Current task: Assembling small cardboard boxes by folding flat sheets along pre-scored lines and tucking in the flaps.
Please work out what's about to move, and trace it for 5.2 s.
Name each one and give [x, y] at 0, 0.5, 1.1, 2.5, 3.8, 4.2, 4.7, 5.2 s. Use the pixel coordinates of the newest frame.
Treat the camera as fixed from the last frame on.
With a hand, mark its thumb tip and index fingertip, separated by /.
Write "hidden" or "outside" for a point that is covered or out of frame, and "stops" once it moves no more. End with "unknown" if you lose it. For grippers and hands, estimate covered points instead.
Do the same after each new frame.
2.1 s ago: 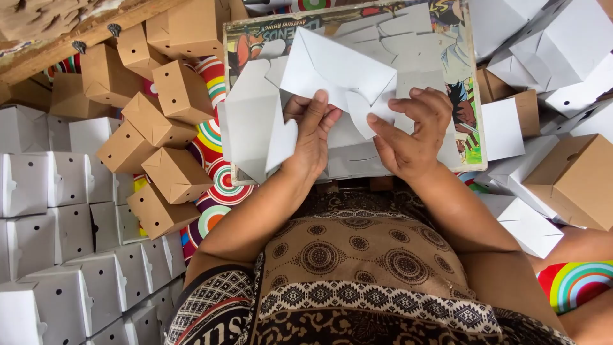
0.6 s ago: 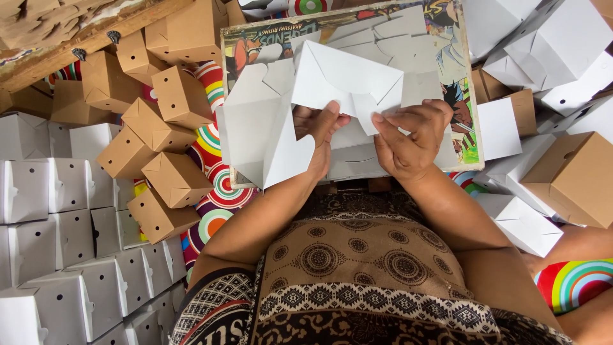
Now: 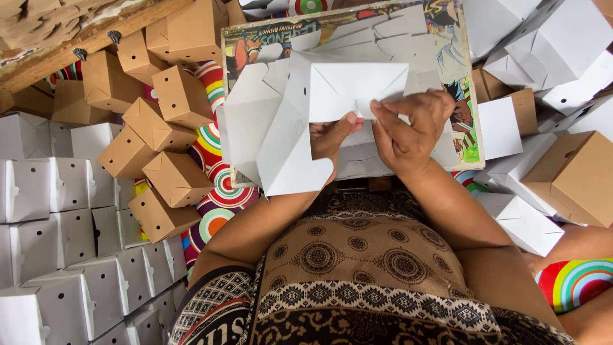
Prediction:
white cardboard box: [335, 101] [367, 94] [356, 109] [362, 102] hidden hidden hidden hidden
white cardboard box folded from a flat sheet: [352, 136] [352, 136] [352, 136] [352, 136] [352, 136] [362, 103] [356, 98] [349, 98]
left hand: [355, 113]/[351, 107] [391, 163]/[402, 126] [303, 125]/[300, 106] [333, 144]/[301, 87] [357, 175]/[357, 150] [344, 146]/[339, 150] [327, 117]/[324, 122] [345, 126]/[346, 134]
right hand: [375, 109]/[367, 107] [402, 105]/[403, 109] [416, 97]/[406, 79] [384, 133]/[411, 63] [544, 16]/[537, 4] [439, 164]/[432, 141] [433, 128]/[432, 121] [383, 126]/[383, 134]

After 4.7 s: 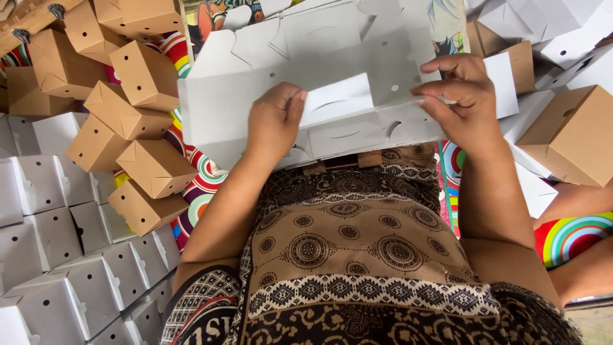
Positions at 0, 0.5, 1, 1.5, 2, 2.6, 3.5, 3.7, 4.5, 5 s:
white cardboard box folded from a flat sheet: [311, 77] [310, 76] [292, 55] [294, 66] [300, 73] [340, 82] [339, 73] [338, 70] [346, 59] [319, 62]
left hand: [302, 96]/[300, 102] [322, 105]/[325, 113] [268, 37]/[274, 41] [293, 83]/[286, 82] [316, 103]/[305, 91] [342, 152]/[357, 134] [300, 130]/[317, 119] [304, 129]/[321, 125] [326, 93]/[333, 97] [335, 98]/[338, 102]
right hand: [416, 100]/[415, 93] [363, 102]/[363, 110] [345, 114]/[350, 98] [333, 119]/[347, 87] [352, 93]/[338, 87] [407, 20]/[410, 7] [367, 148]/[358, 133] [356, 127]/[354, 117] [381, 80]/[387, 80] [360, 87]/[360, 100]

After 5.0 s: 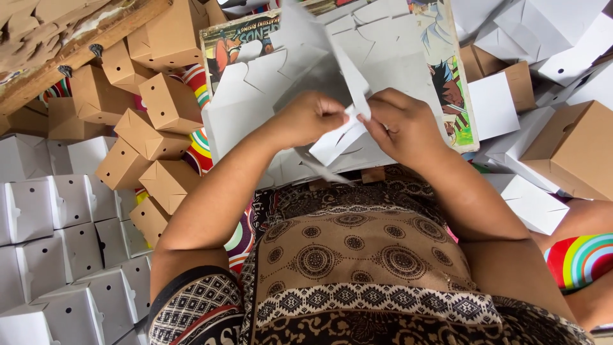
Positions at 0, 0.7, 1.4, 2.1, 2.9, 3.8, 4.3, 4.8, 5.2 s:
white cardboard box folded from a flat sheet: [326, 86] [318, 68] [325, 73] [328, 75] [328, 79] [352, 91] [348, 88] stops
left hand: [341, 118]/[345, 122] [317, 78]/[313, 88] [330, 83]/[328, 94] [331, 88]/[332, 94] [373, 116]/[373, 78] [309, 104]/[305, 86] [301, 102]/[300, 85] [309, 106]/[308, 92] [309, 91]/[306, 74]
right hand: [364, 108]/[364, 120] [358, 110]/[356, 107] [365, 105]/[360, 103] [367, 107]/[365, 106] [377, 91]/[382, 83] [387, 93]/[388, 78] [387, 86]/[384, 94] [388, 86]/[388, 105] [385, 79]/[382, 90]

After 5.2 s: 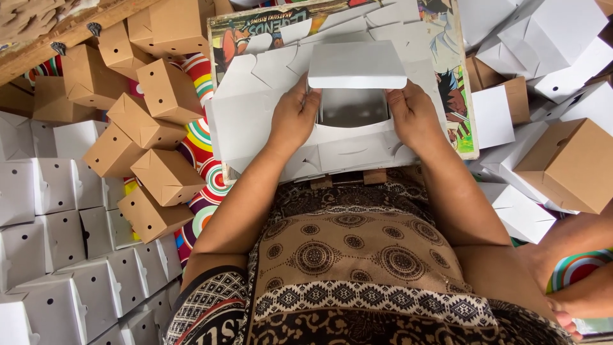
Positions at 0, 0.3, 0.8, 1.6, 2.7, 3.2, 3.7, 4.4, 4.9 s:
white cardboard box folded from a flat sheet: [311, 101] [311, 101] [311, 101] [311, 101] [311, 101] [311, 101] [311, 101] [332, 96] [327, 100]
left hand: [316, 87]/[313, 70] [319, 96]/[326, 101] [315, 90]/[300, 63] [317, 95]/[315, 85] [324, 111]/[321, 84] [324, 124]/[311, 87] [355, 167]/[357, 153] [333, 136]/[333, 138] [344, 160]/[344, 144]
right hand: [392, 80]/[387, 90] [393, 93]/[390, 99] [394, 83]/[400, 102] [383, 90]/[384, 96] [369, 109]/[367, 89] [403, 84]/[406, 65] [445, 87]/[443, 71] [425, 152]/[422, 127] [417, 154]/[411, 135]

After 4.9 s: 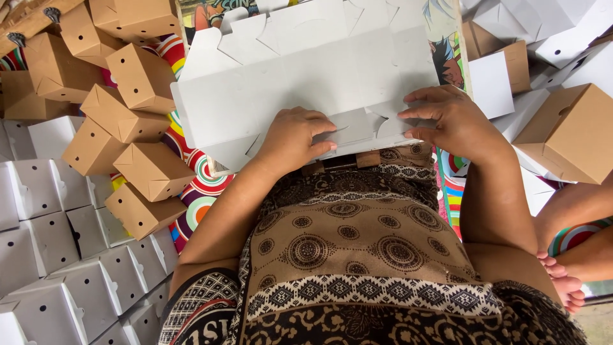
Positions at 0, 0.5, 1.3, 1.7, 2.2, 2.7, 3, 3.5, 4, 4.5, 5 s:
white cardboard box folded from a flat sheet: [306, 86] [307, 84] [294, 80] [295, 69] [243, 73] [294, 84] [331, 56] [325, 76] [318, 75] [352, 50] [344, 53]
left hand: [334, 146]/[333, 130] [322, 123]/[324, 126] [332, 104]/[335, 108] [303, 69]/[310, 64] [259, 68]/[254, 69] [324, 105]/[312, 89] [333, 120]/[331, 96] [330, 160]/[342, 140] [328, 133]/[336, 123] [320, 96]/[338, 88] [344, 100]/[349, 99]
right hand: [410, 136]/[402, 116] [409, 108]/[408, 104] [359, 104]/[357, 113] [360, 104]/[356, 98] [329, 123]/[337, 100] [357, 87]/[342, 84] [365, 70]/[359, 74] [389, 30]/[391, 11] [435, 130]/[423, 118] [434, 66]/[450, 74] [380, 87]/[383, 94]

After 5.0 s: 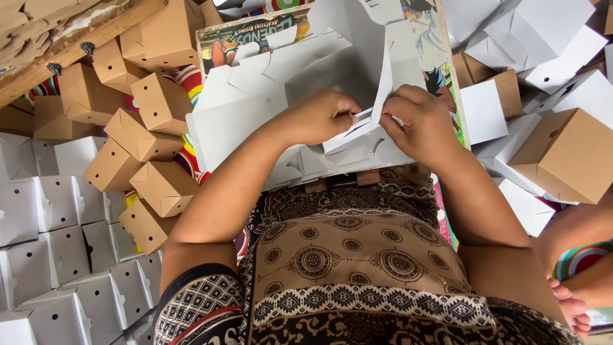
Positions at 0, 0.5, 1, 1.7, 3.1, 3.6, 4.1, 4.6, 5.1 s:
white cardboard box folded from a flat sheet: [350, 81] [312, 62] [316, 75] [331, 89] [343, 102] [345, 101] [345, 104] [340, 94] [360, 94]
left hand: [351, 121]/[355, 120] [311, 65]/[318, 56] [320, 83]/[315, 89] [352, 100]/[352, 102] [304, 117]/[297, 98] [303, 122]/[299, 102] [308, 127]/[303, 106] [316, 130]/[322, 108] [318, 141]/[309, 107]
right hand: [384, 110]/[386, 116] [341, 145]/[370, 110] [352, 122]/[348, 118] [366, 102]/[359, 94] [384, 103]/[379, 85] [386, 92]/[379, 89] [379, 112]/[379, 93] [374, 119]/[369, 83] [398, 97]/[393, 84]

